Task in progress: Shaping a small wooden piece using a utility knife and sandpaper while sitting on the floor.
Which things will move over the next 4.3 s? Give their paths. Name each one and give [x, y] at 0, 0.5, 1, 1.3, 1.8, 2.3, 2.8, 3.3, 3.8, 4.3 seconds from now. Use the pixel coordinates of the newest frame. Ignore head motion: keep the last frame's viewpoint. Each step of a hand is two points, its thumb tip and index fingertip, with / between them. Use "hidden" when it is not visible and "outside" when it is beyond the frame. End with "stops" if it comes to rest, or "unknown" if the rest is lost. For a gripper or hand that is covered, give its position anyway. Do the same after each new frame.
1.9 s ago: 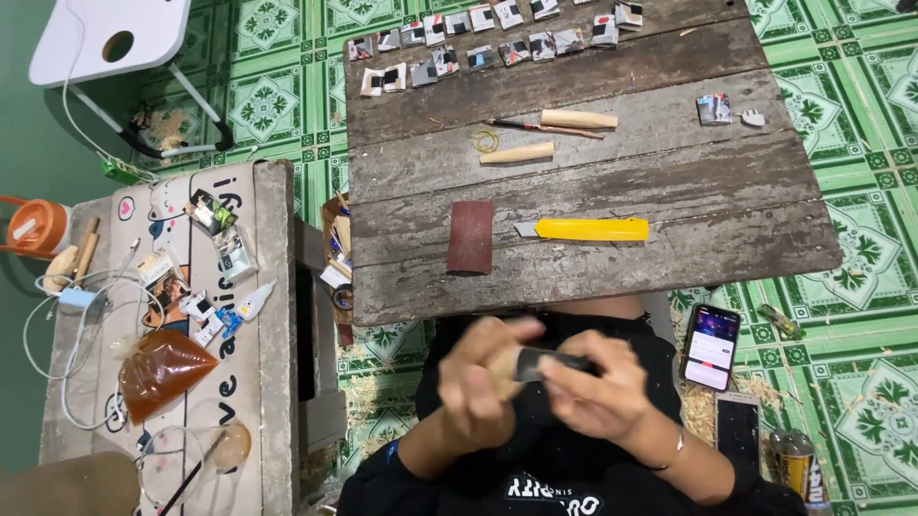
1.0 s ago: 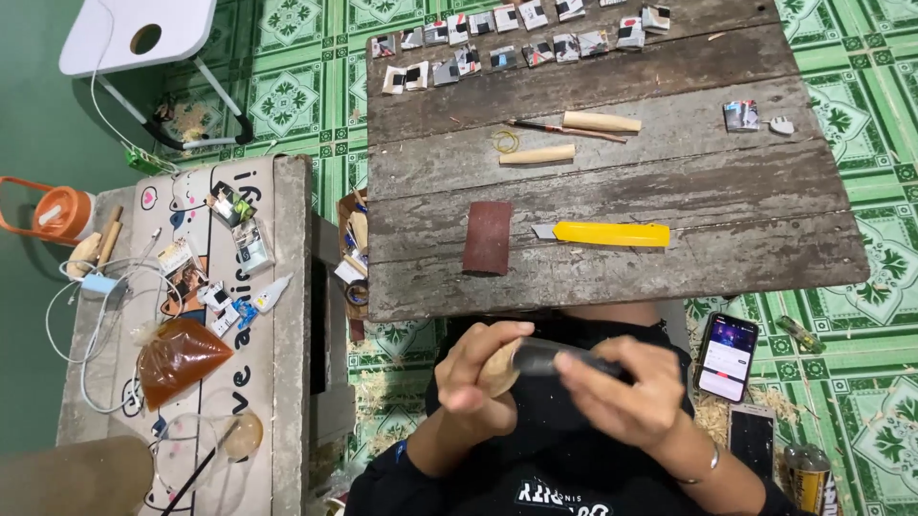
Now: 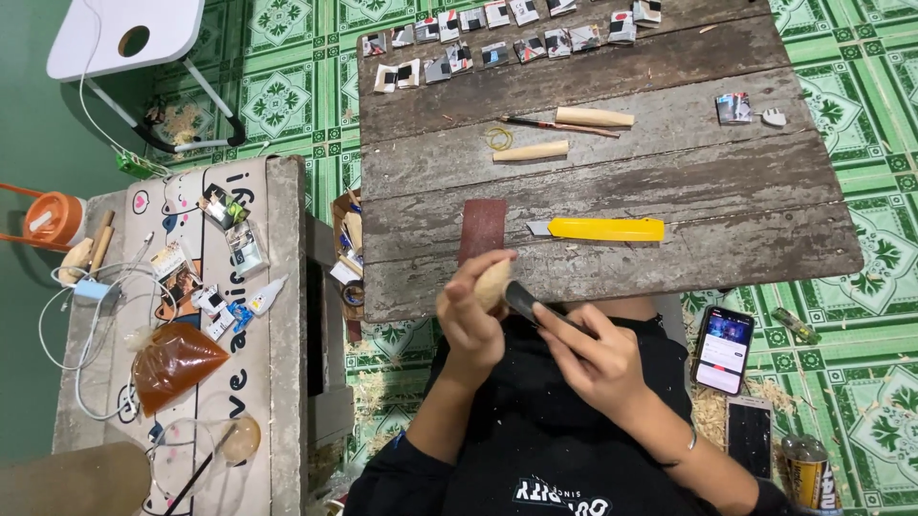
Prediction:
oval carved wooden piece: [492, 284] [515, 297] [521, 281] [502, 280] [497, 277] [526, 297] [550, 312] [517, 292] [526, 297] [516, 287]
dark flat sanding file: [539, 310] [538, 286] [549, 305] [541, 316] [554, 308] [545, 299] [568, 311] [542, 323] [549, 294] [579, 300]
left hand: [445, 289]/[515, 258] [484, 280]/[546, 291] [470, 273]/[532, 255] [462, 276]/[524, 260] [462, 263]/[517, 254] [496, 273]/[549, 277] [522, 290]/[558, 289] [489, 286]/[537, 287] [504, 272]/[550, 291] [493, 263]/[540, 270]
right hand: [547, 326]/[536, 310] [564, 307]/[553, 287] [558, 320]/[543, 299] [552, 332]/[537, 312] [566, 326]/[556, 304] [563, 321]/[551, 297] [572, 336]/[567, 316] [557, 343]/[550, 319] [559, 326]/[557, 298] [582, 320]/[592, 285]

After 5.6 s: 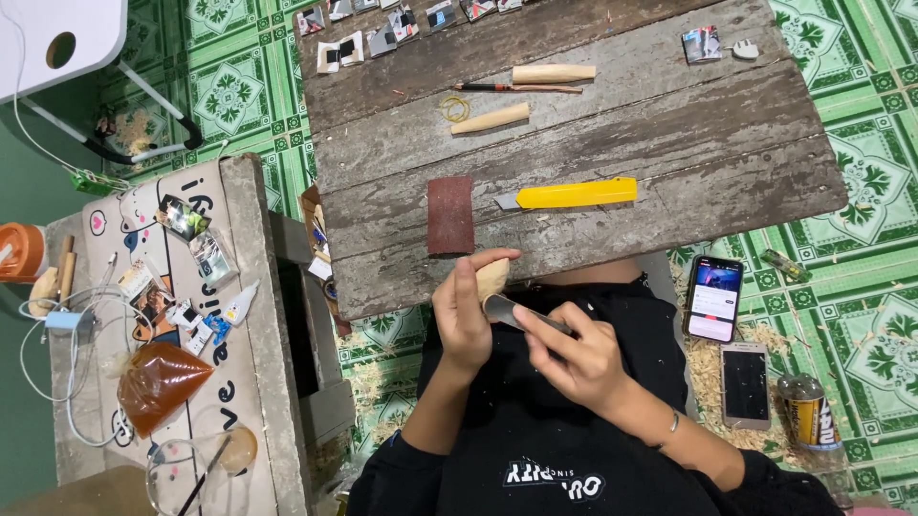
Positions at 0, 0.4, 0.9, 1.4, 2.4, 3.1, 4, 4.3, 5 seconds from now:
oval carved wooden piece: [491, 280] [491, 289] [493, 285] [494, 283] [492, 286] [510, 289] [504, 287] [518, 308] [496, 293]
dark flat sanding file: [522, 317] [528, 304] [529, 300] [517, 310] [524, 302] [526, 294] [517, 285] [521, 290] [528, 308]
left hand: [466, 263]/[518, 256] [464, 269]/[520, 268] [462, 267]/[517, 262] [467, 264]/[520, 257] [472, 267]/[525, 260] [479, 262]/[532, 265] [484, 261]/[528, 267] [495, 274]/[535, 283] [468, 271]/[523, 273]
right hand: [537, 328]/[523, 304] [542, 321]/[530, 297] [542, 316]/[530, 292] [536, 324]/[524, 301] [539, 312]/[529, 288] [537, 311]/[529, 287] [538, 310]/[521, 284] [542, 314]/[525, 290] [534, 320]/[521, 299]

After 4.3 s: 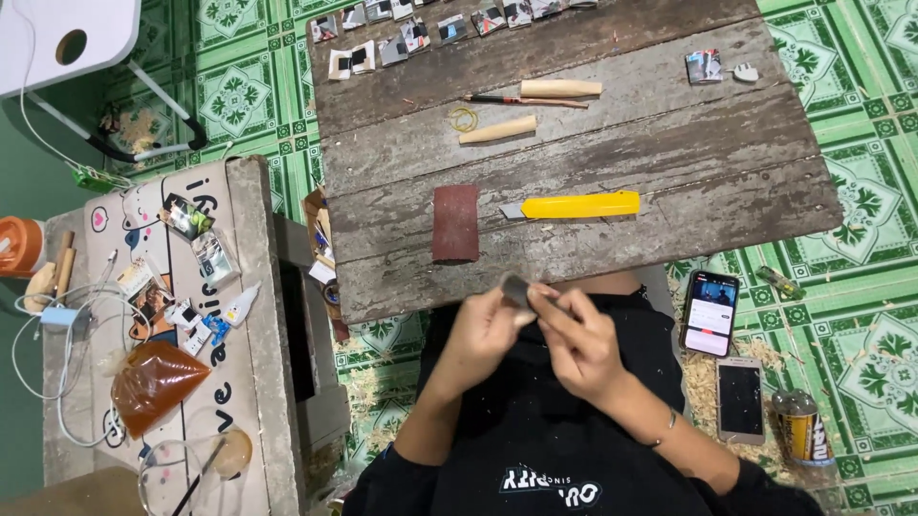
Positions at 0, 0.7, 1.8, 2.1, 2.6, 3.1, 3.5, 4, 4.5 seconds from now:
oval carved wooden piece: [522, 314] [501, 299] [510, 302] [512, 306] [500, 311] [501, 305] [520, 330] [491, 309] [472, 299]
dark flat sanding file: [525, 297] [532, 315] [533, 309] [532, 305] [523, 307] [525, 337] [522, 306] [517, 323] [508, 327]
left hand: [501, 280]/[539, 291] [475, 275]/[528, 280] [490, 278]/[537, 279] [502, 285]/[538, 275] [477, 292]/[512, 286] [473, 293]/[507, 281] [487, 311]/[511, 289] [466, 313]/[474, 284] [452, 299]/[470, 273]
right hand: [545, 321]/[529, 297] [537, 326]/[525, 305] [549, 325]/[537, 300] [551, 321]/[541, 293] [536, 333]/[521, 310] [532, 348]/[516, 329] [540, 341]/[522, 313] [532, 348]/[513, 319] [522, 342]/[504, 317]

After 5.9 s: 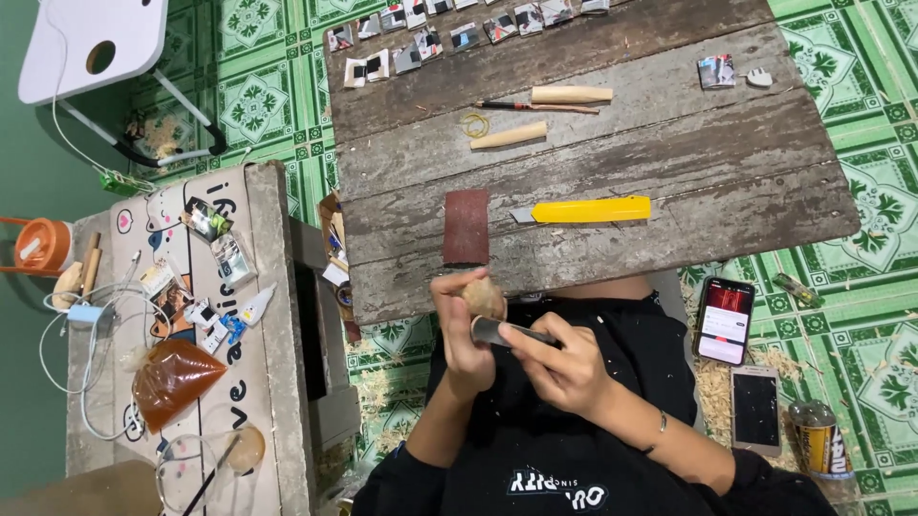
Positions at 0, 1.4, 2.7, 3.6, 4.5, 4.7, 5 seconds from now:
dark flat sanding file: [511, 334] [554, 334] hidden [516, 319] [517, 333] stops
left hand: [461, 303]/[487, 274] [453, 291]/[467, 279] [461, 289]/[482, 268] [447, 307]/[482, 256] [450, 312]/[486, 263] [454, 305]/[494, 256] [462, 298]/[498, 250]
right hand: [521, 345]/[503, 328] [561, 358]/[551, 329] [635, 485]/[581, 331] [531, 330]/[505, 314] [527, 343]/[505, 329] [528, 357]/[508, 335] [527, 355]/[512, 330]

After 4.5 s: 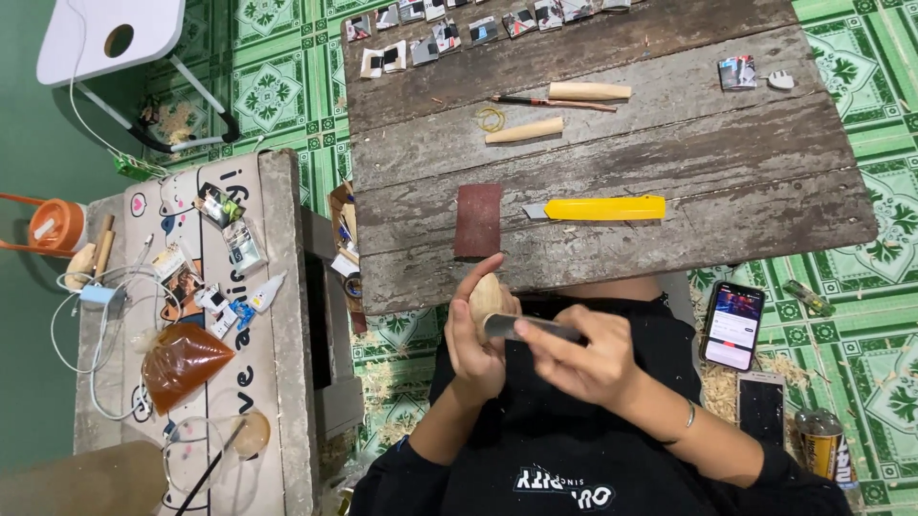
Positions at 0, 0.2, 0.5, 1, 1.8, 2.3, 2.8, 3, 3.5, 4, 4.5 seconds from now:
oval carved wooden piece: [486, 302] [494, 298] [497, 291] [492, 301] [478, 298] [488, 311] [487, 296] [486, 298] [489, 307] [472, 310] [486, 325]
dark flat sanding file: [529, 328] [524, 338] [526, 335] [519, 303] [511, 318] [513, 308] [512, 313] [519, 337] [534, 317] [529, 339] [530, 323]
left hand: [464, 305]/[501, 257] [468, 297]/[510, 250] [477, 290]/[514, 244] [468, 297]/[495, 263] [453, 293]/[492, 262] [463, 294]/[502, 269] [462, 284]/[504, 258] [459, 286]/[503, 258] [470, 301]/[488, 277] [447, 294]/[477, 281] [463, 306]/[490, 291]
right hand: [539, 338]/[518, 323] [540, 353]/[521, 330] [539, 350]/[525, 325] [544, 319]/[530, 288] [525, 343]/[508, 315] [526, 335]/[508, 311] [523, 338]/[508, 314] [530, 354]/[514, 332] [542, 342]/[523, 319] [538, 350]/[515, 335] [538, 341]/[518, 323]

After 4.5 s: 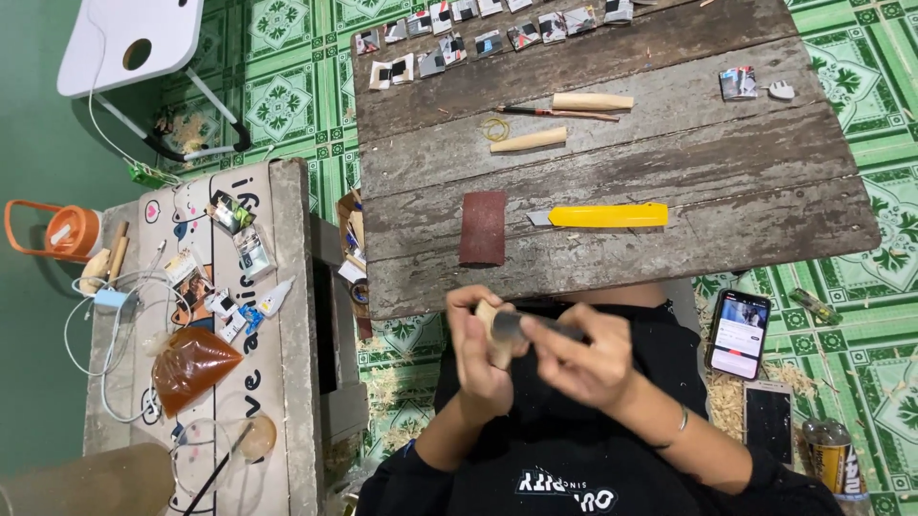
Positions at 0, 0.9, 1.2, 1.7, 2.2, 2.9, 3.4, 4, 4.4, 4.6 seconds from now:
oval carved wooden piece: [492, 330] [484, 322] [483, 321] [482, 286] [516, 293] [528, 309] [510, 307] [512, 299] [509, 299] [512, 288]
dark flat sanding file: [535, 328] [531, 354] [535, 350] [576, 292] [553, 289] [567, 292] [554, 299] [559, 301] [542, 300] [552, 303]
left hand: [469, 311]/[495, 297] [473, 318]/[490, 298] [467, 312]/[487, 298] [441, 288]/[462, 264] [524, 306]/[513, 268] [541, 323]/[529, 281] [511, 315]/[511, 277] [508, 308]/[518, 276] [516, 306]/[520, 272] [507, 296]/[517, 267]
right hand: [543, 346]/[523, 328] [536, 362]/[526, 341] [540, 359]/[528, 337] [582, 320]/[574, 292] [567, 308]/[558, 284] [571, 303]/[562, 287] [562, 313]/[554, 299] [558, 307]/[545, 294] [549, 304]/[529, 299] [556, 308]/[532, 302]

